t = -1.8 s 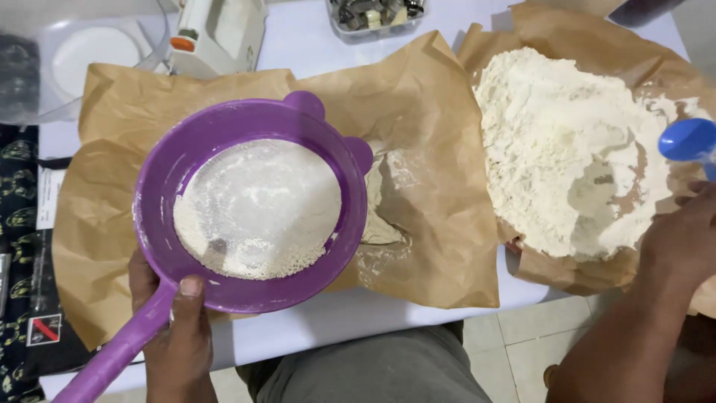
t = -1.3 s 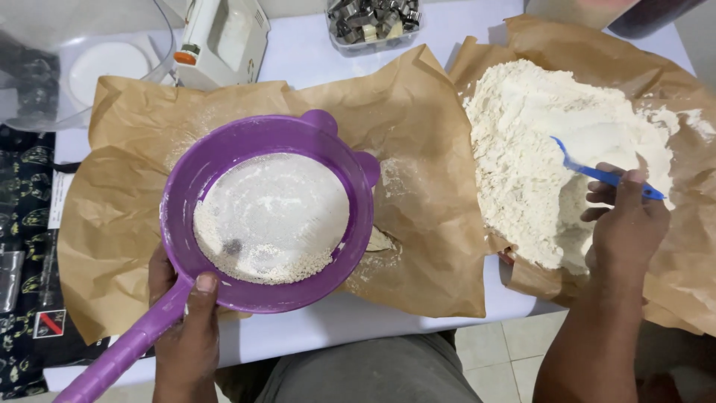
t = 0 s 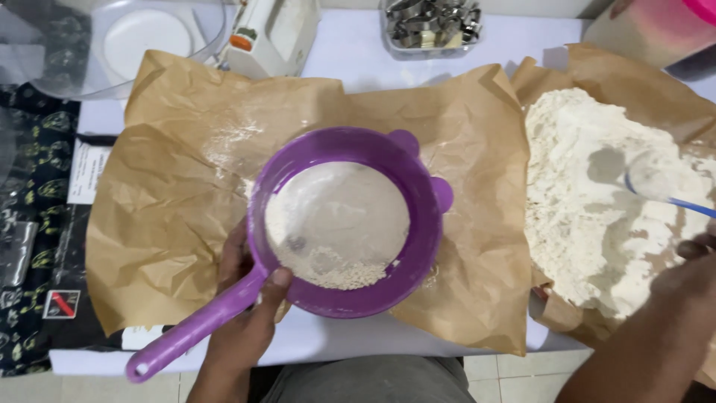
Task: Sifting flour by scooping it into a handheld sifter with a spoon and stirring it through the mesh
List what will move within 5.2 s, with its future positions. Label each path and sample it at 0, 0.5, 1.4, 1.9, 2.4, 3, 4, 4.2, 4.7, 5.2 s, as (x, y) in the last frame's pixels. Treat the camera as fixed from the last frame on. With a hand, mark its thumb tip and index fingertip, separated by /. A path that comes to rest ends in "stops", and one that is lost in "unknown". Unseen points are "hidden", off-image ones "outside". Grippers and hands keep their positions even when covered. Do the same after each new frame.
purple handheld sieve: (340, 224) (374, 229) (332, 230) (322, 218) (316, 213) (324, 214) (352, 228) (356, 232) (346, 234) (350, 229)
blue plastic spoon: (682, 203) (604, 158) (356, 207) (609, 126) outside (677, 234) (654, 237) (654, 236) (669, 232) (672, 232)
left hand: (288, 271)/(256, 216) (320, 272)/(293, 213) (278, 278)/(247, 222) (268, 269)/(248, 223) (260, 268)/(242, 219) (268, 268)/(255, 220) (298, 272)/(284, 225) (302, 276)/(289, 228) (292, 278)/(278, 232) (297, 271)/(287, 227)
right hand: outside (606, 217)/(637, 202) (427, 254)/(392, 243) (708, 170)/(667, 178) (702, 248)/outside outside/(684, 231) (712, 245)/(669, 234) (710, 247)/(673, 236) outside/(700, 239) outside

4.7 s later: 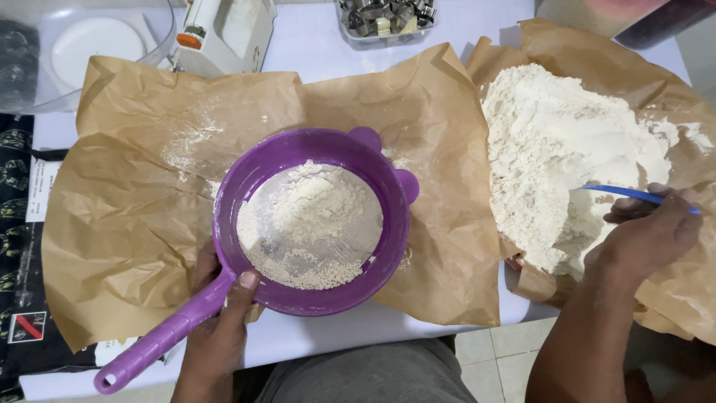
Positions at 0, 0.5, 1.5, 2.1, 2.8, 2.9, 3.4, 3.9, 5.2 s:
purple handheld sieve: (308, 224) (310, 218) (396, 206) (330, 199) (267, 200) (264, 197) (270, 195) (250, 191) (191, 155)
blue plastic spoon: (626, 193) (629, 192) hidden (417, 160) (289, 194) (282, 196) (307, 203) (315, 157) (174, 123)
left hand: (251, 273)/(238, 229) (255, 264)/(245, 222) (336, 235)/(318, 182) (274, 253)/(247, 185) (206, 250)/(187, 202) (203, 249)/(183, 205) (203, 245)/(192, 209) (142, 215)/(168, 177) (86, 194)/(118, 163)
right hand: (682, 203)/(656, 196) (705, 208)/(680, 203) unknown

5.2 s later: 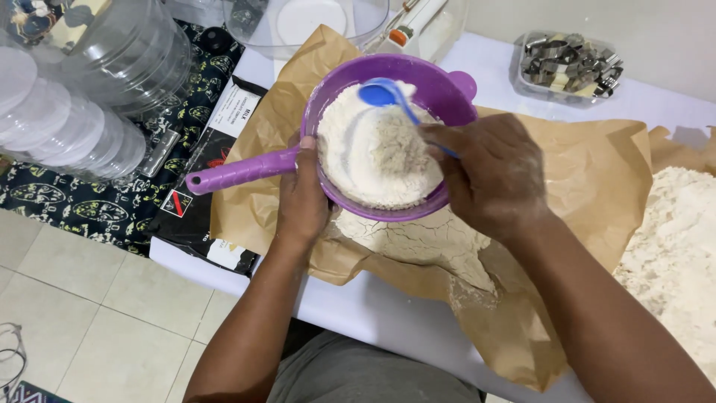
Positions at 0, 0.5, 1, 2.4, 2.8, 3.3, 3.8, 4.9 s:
purple handheld sieve: (386, 139) (399, 144) (407, 159) (415, 151) (399, 143) (425, 175) (422, 175) (405, 146)
blue plastic spoon: (408, 112) (403, 195) (453, 127) (446, 148) (475, 189) (431, 164) (462, 111) (434, 111)
left hand: (307, 138)/(325, 122) (324, 141)/(340, 130) (330, 153)/(346, 135) (338, 143)/(351, 141) (323, 140)/(341, 130) (357, 157)/(372, 149) (349, 163)/(362, 145) (331, 140)/(344, 126)
right hand: (436, 148)/(427, 136) (436, 225)/(420, 209) (469, 159)/(461, 150) (498, 150)/(481, 144) (523, 173)/(518, 172) (462, 106)/(462, 133) (515, 62)/(501, 88) (457, 131)/(448, 116)

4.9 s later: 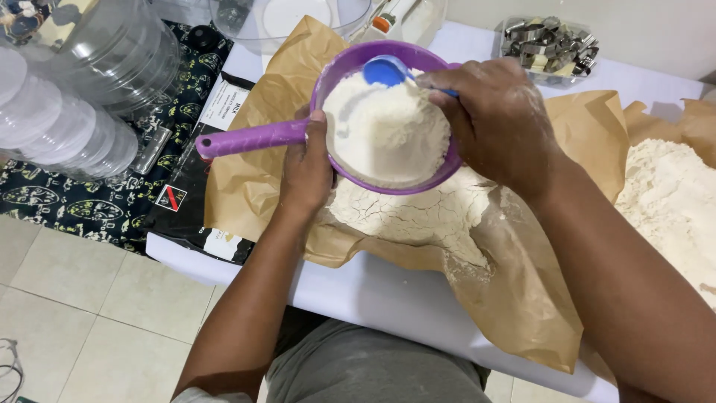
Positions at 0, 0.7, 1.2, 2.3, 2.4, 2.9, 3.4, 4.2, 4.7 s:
purple handheld sieve: (388, 120) (399, 122) (394, 133) (381, 103) (384, 107) (377, 99) (375, 101) (395, 122) (404, 144)
blue plastic spoon: (412, 78) (409, 135) (425, 72) (431, 72) (435, 74) (416, 129) (435, 129) (383, 143) (418, 110)
left hand: (316, 115)/(329, 105) (334, 117)/(339, 104) (323, 126)/(335, 112) (307, 102)/(317, 88) (311, 103)/(318, 91) (303, 100)/(312, 90) (303, 104)/(307, 88) (322, 115)/(339, 110) (330, 126)/(346, 113)
right hand: (435, 96)/(426, 83) (416, 74)/(428, 107) (478, 23)/(464, 42) (445, 82)/(444, 54) (446, 84)/(441, 64) (426, 146)/(417, 136) (424, 142)/(435, 144) (402, 164)/(388, 149) (440, 137)/(431, 124)

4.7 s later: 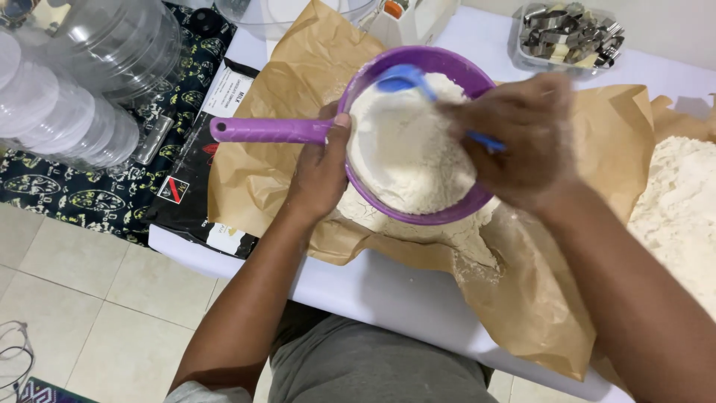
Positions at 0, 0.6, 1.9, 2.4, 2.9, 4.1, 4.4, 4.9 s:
purple handheld sieve: (416, 137) (414, 142) (409, 156) (398, 140) (434, 171) (423, 168) (419, 165) (417, 161)
blue plastic spoon: (433, 101) (461, 97) (412, 173) (467, 151) (425, 109) (475, 114) (410, 136) (393, 148)
left hand: (339, 116)/(356, 102) (336, 120)/(354, 107) (329, 129)/(343, 119) (321, 124)/(340, 115) (356, 144)/(371, 130) (346, 148)/(364, 135) (345, 145)/(360, 136) (339, 135)/(357, 129)
right hand: (455, 130)/(447, 116) (478, 128)/(472, 107) (432, 186)/(420, 180) (464, 152)/(468, 159) (426, 60)/(432, 103) (462, 77)/(507, 90) (393, 135)/(399, 136) (415, 170)/(388, 157)

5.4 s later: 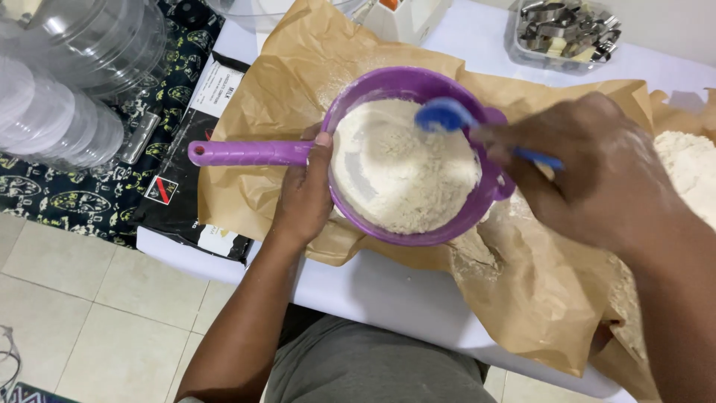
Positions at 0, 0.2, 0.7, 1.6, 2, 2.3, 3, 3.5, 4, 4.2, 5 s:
purple handheld sieve: (407, 156) (420, 167) (413, 159) (408, 150) (404, 152) (405, 146) (421, 161) (427, 172) (422, 170) (417, 173) (411, 174)
blue plastic spoon: (479, 131) (429, 133) (475, 109) (466, 141) (462, 163) (484, 173) (485, 145) (498, 144) (487, 138) (485, 142) (476, 146)
left hand: (323, 135)/(341, 123) (337, 139)/(349, 126) (328, 136)/(345, 123) (326, 129)/(344, 117) (327, 134)/(343, 124) (331, 131)/(340, 119) (343, 147)/(358, 144) (348, 154)/(363, 141) (343, 155)/(352, 145) (339, 158)/(352, 154) (333, 160)/(347, 152)
right hand: (485, 150)/(478, 154) (443, 152)/(430, 142) (497, 143)/(481, 118) (491, 162)/(469, 145) (482, 183)/(462, 166) (493, 160)/(485, 174) (530, 121)/(502, 135) (545, 121)/(525, 134) (532, 119)/(512, 129) (515, 123)/(497, 134) (500, 148)/(484, 149)

